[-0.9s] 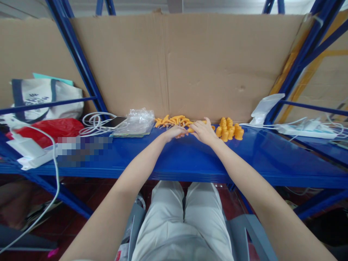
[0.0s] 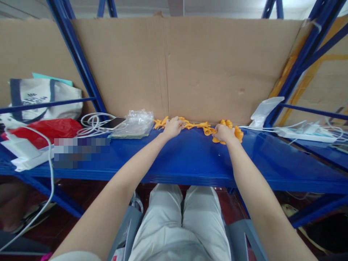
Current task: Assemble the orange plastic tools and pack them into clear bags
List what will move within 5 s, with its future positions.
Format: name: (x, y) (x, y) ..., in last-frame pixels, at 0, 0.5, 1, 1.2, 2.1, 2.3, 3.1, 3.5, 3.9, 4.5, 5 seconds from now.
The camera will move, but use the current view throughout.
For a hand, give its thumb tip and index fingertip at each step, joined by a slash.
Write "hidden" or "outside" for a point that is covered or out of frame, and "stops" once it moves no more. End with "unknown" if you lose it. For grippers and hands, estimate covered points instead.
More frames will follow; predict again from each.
orange corkscrew T-handle: hidden hidden hidden hidden (191, 124) (190, 124) (189, 127) (188, 130) (186, 131) (182, 121) (182, 116)
orange bell-shaped corkscrew sleeve: hidden hidden hidden hidden (202, 123) (197, 123) (196, 126) (193, 131) (193, 130) (209, 135) (214, 137)
left hand: (183, 125)/(184, 126) (184, 123)/(186, 121) (187, 131)/(184, 122) (185, 130)/(185, 122) (186, 131)/(189, 119) (188, 129)/(191, 119) (192, 129)/(190, 131) (188, 132)/(190, 132) (191, 131)/(191, 134) (185, 123)/(185, 126) (182, 119)/(186, 119)
right hand: (212, 132)/(213, 131) (209, 130)/(209, 126) (202, 135)/(203, 131) (204, 133)/(202, 131) (203, 126)/(198, 123) (198, 125)/(194, 124) (202, 124)/(196, 123) (193, 132)/(190, 130) (194, 127)/(191, 129) (206, 129)/(208, 129) (210, 131)/(213, 131)

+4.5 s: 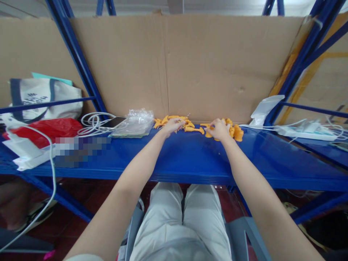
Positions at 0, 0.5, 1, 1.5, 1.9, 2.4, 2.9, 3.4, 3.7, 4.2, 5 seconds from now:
orange corkscrew T-handle: (200, 130) (200, 130) (200, 130) (201, 131) (202, 123) (194, 127) (189, 130) (178, 133) (176, 133) (176, 135) (176, 128)
orange bell-shaped corkscrew sleeve: (189, 129) (189, 129) (189, 129) (194, 130) (199, 126) (198, 134) (193, 130) (190, 130) (189, 130) (189, 131) (205, 127)
left hand: (185, 122)/(185, 125) (182, 119)/(186, 118) (183, 124)/(182, 121) (193, 132)/(195, 130) (201, 127)/(201, 120) (190, 127)/(195, 127) (190, 132)/(188, 135) (187, 131)/(187, 135) (188, 129)/(187, 135) (188, 132)/(187, 135) (184, 123)/(185, 126)
right hand: (205, 128)/(208, 128) (210, 130)/(213, 130) (212, 130)/(213, 129) (208, 126)/(207, 126) (202, 117)/(197, 127) (191, 128)/(191, 131) (194, 130)/(190, 129) (192, 129)/(187, 130) (190, 127)/(186, 129) (189, 133)/(186, 128) (204, 127)/(203, 123)

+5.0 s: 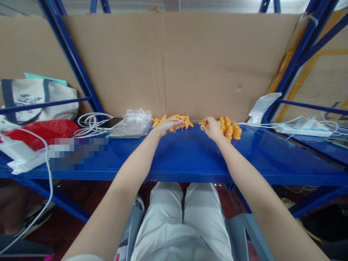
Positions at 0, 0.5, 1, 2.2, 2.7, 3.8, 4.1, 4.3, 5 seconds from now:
orange corkscrew T-handle: (175, 127) (181, 112) (180, 113) hidden hidden hidden hidden hidden hidden
orange bell-shaped corkscrew sleeve: (204, 126) (209, 133) (209, 132) (208, 133) hidden hidden hidden hidden hidden
orange corkscrew T-handle: hidden (203, 123) (203, 123) hidden (193, 122) (188, 130) (188, 131) (188, 132) (179, 133)
orange bell-shaped corkscrew sleeve: hidden hidden hidden hidden (198, 119) (195, 130) (193, 132) (193, 132) (203, 126)
left hand: (183, 122)/(183, 125) (182, 117)/(185, 117) (187, 123)/(184, 118) unknown
right hand: (203, 125)/(201, 122) (209, 131)/(206, 127) (221, 115)/(216, 113) (210, 124)/(210, 125) (197, 113)/(195, 124) (191, 131)/(190, 129) (192, 132)/(189, 133) (193, 132)/(189, 130) (200, 125)/(199, 123)

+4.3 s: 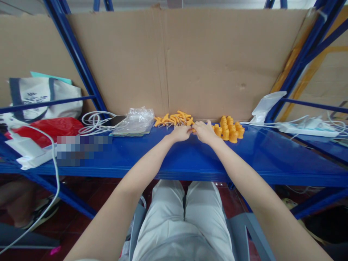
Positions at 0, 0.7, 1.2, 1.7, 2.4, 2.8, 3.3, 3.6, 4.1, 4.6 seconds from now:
orange corkscrew T-handle: (190, 130) (181, 132) (181, 125) hidden hidden hidden hidden hidden hidden hidden
orange bell-shaped corkscrew sleeve: (195, 130) (205, 125) (208, 136) stops
left hand: (190, 131)/(191, 132) (188, 127)/(188, 132) (183, 124)/(186, 125) (182, 131)/(181, 125) (166, 122)/(159, 115) (130, 124)/(115, 116) (127, 126)/(112, 120) (130, 122)/(116, 116) (176, 124)/(177, 121) (175, 126)/(178, 124)
right hand: (195, 131)/(191, 129) (202, 124)/(201, 122) (205, 130)/(206, 131) (205, 130)/(205, 130) (205, 129)/(204, 129) (205, 129)/(204, 129) (205, 128)/(204, 129) (206, 127)/(205, 128) (208, 125)/(207, 127) (209, 124)/(208, 125)

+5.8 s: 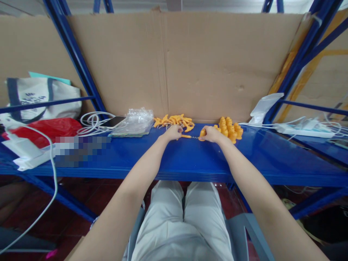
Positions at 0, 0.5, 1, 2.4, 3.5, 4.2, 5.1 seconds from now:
orange bell-shaped corkscrew sleeve: (203, 133) (203, 132) (201, 131) (198, 128) stops
orange corkscrew T-handle: (183, 136) (184, 135) (183, 134) (183, 128) stops
left hand: (179, 134)/(183, 134) (181, 136)/(181, 136) (181, 135)/(182, 134) (182, 133)/(183, 127) stops
right hand: (201, 138)/(201, 134) (205, 135)/(201, 131) (204, 134)/(197, 130) (199, 128)/(199, 126) (200, 131)/(197, 123) (199, 127)/(198, 129) (195, 132)/(193, 121)

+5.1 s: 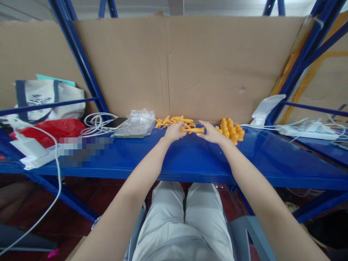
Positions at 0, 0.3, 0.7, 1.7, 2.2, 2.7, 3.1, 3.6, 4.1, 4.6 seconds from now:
orange bell-shaped corkscrew sleeve: (200, 130) (191, 129) (205, 121) (217, 122) stops
orange corkscrew T-handle: (185, 130) (184, 129) (204, 107) (219, 111) stops
orange corkscrew T-handle: hidden hidden (191, 130) (191, 130) (191, 130) (192, 130) (195, 137) (191, 141) (183, 139) (182, 140)
orange bell-shaped corkscrew sleeve: hidden (211, 134) (211, 134) (211, 134) (211, 134) (211, 134) (205, 137) (206, 132) (203, 135) (203, 136)
left hand: (184, 133)/(185, 127) (185, 131)/(186, 126) (184, 127)/(185, 114) (186, 130)/(189, 122) (189, 136)/(194, 133) (190, 137)/(193, 135) (189, 136)/(189, 139) (194, 134)/(191, 138) (185, 141)/(180, 136) (182, 141)/(179, 139)
right hand: (196, 133)/(195, 123) (190, 136)/(186, 134) (204, 116)/(199, 114) (215, 118)/(214, 117) (209, 127)/(213, 126) (209, 132)/(209, 130) (205, 131)/(205, 129) (205, 135)/(205, 130) (207, 136)/(203, 134) (207, 136)/(203, 135)

